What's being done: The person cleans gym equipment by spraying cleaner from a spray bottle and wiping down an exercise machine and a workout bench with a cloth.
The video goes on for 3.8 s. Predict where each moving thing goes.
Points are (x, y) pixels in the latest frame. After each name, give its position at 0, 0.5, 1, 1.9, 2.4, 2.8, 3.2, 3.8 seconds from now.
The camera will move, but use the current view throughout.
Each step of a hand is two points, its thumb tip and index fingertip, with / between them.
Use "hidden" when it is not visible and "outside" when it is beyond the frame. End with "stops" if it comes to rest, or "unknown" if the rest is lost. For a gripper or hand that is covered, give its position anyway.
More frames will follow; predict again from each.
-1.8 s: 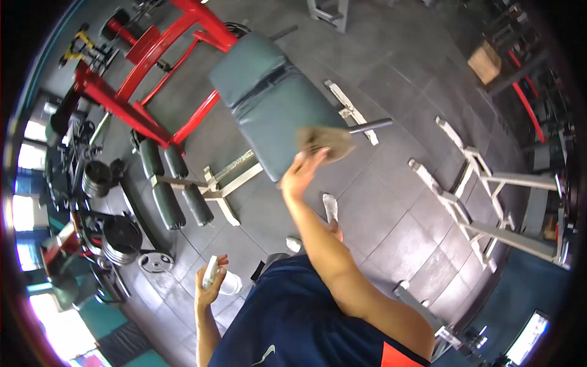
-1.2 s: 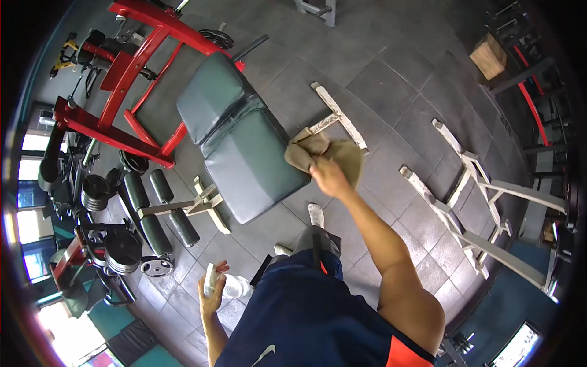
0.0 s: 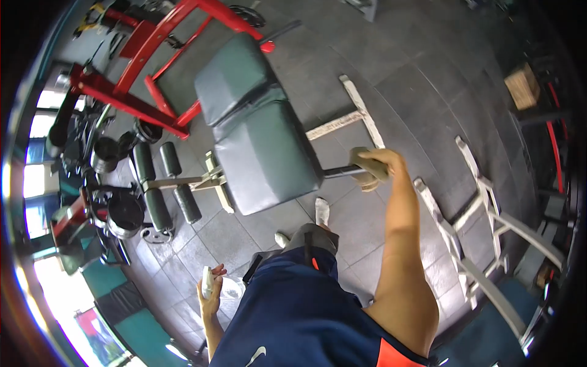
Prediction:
olive-brown cleaning cloth: (368, 167) (390, 147) (263, 86) (289, 98) (291, 105) (229, 68) (200, 86) (244, 49)
clear spray bottle with white trigger: (223, 290) (223, 293) (210, 271) (199, 104) (186, 126) (168, 161) (162, 165) (159, 168)
left hand: (220, 277)/(219, 269) (212, 281)/(213, 275) (204, 258)/(207, 253) (205, 75)/(207, 76) (196, 109)/(198, 108) (173, 155)/(174, 154) (166, 160)/(168, 158) (163, 164)/(162, 165)
right hand: (362, 154)/(364, 161) (401, 141)/(400, 136) (256, 100)/(265, 95) (282, 113)/(298, 109) (288, 109)/(308, 112) (223, 77)/(234, 54) (195, 100)/(195, 84) (228, 34)/(246, 24)

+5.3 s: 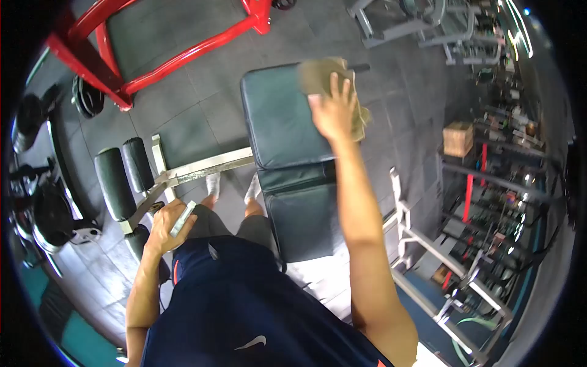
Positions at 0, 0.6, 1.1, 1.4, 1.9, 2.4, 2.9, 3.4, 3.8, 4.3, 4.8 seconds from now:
olive-brown cleaning cloth: (330, 84) (405, 117) (361, 102) (332, 165) (290, 242) (400, 310) (434, 259) (455, 206) (463, 163) (456, 107) (374, 46)
clear spray bottle with white trigger: (182, 223) (191, 223) (185, 230) (174, 230) (225, 257) (368, 313) (422, 278) (454, 226) (475, 185) (470, 143) (452, 117)
left hand: (193, 219)/(186, 217) (205, 208)/(197, 208) (199, 214)/(191, 214) (189, 216)/(181, 214) (247, 242)/(234, 238) (378, 308)/(375, 305) (422, 283)/(425, 279) (463, 234)/(463, 227) (480, 187)/(475, 183) (473, 139)/(471, 134) (452, 106)/(448, 105)
right hand: (325, 96)/(343, 80) (418, 117)/(401, 107) (362, 101)/(353, 110) (313, 164)/(321, 163) (304, 253)/(282, 246) (405, 321)/(409, 308) (434, 259)/(432, 247) (452, 207)/(446, 198) (455, 162)/(448, 157) (458, 102)/(453, 100) (380, 39)/(359, 39)

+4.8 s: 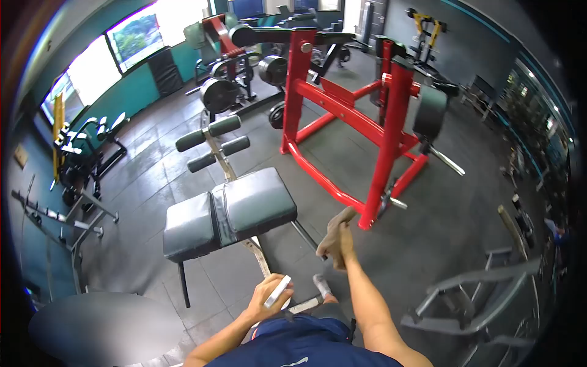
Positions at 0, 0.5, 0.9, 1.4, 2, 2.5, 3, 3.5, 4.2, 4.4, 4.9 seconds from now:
olive-brown cleaning cloth: (335, 236) (301, 245) (315, 252) (267, 173) (319, 249) (303, 220) (329, 238) (304, 235) (303, 228) (297, 231) (297, 226)
clear spray bottle with white trigger: (278, 295) (301, 262) (299, 261) (289, 276) (290, 284) (268, 312) (220, 345) (227, 298) (217, 263) stops
left hand: (291, 292)/(291, 286) (306, 257)/(303, 254) (298, 254)/(294, 254) (282, 269)/(279, 272) (282, 276)/(280, 280) (260, 304)/(259, 306) (223, 337)/(221, 335) (228, 291)/(228, 290) (200, 252)/(205, 248) (200, 249)/(204, 246) (203, 248)/(205, 244)
right hand: (338, 228)/(334, 224) (286, 233)/(288, 230) (308, 249)/(312, 242) (269, 178)/(274, 171) (320, 246)/(318, 244) (293, 228)/(299, 226) (315, 249)/(325, 235) (301, 243)/(310, 234) (303, 235)/(307, 227) (299, 239)/(303, 228) (298, 233)/(305, 223)

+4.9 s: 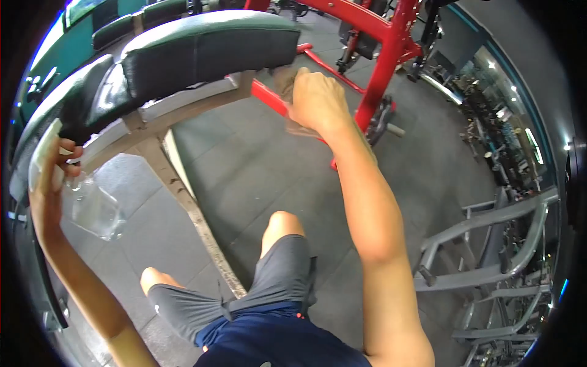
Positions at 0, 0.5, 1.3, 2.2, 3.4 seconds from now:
olive-brown cleaning cloth: (289, 94) (326, 133) (299, 93) (332, 157) (307, 148)
clear spray bottle with white trigger: (87, 197) (88, 196) (86, 201) (84, 201) (188, 176)
left hand: (55, 141)/(69, 142) (56, 136)/(71, 135) (52, 136)/(67, 135) (57, 141)/(71, 146) (201, 141)/(193, 131)
right hand: (290, 108)/(307, 87) (320, 102)/(310, 102) (288, 111)/(279, 89) (314, 174)/(324, 140) (312, 145)/(307, 129)

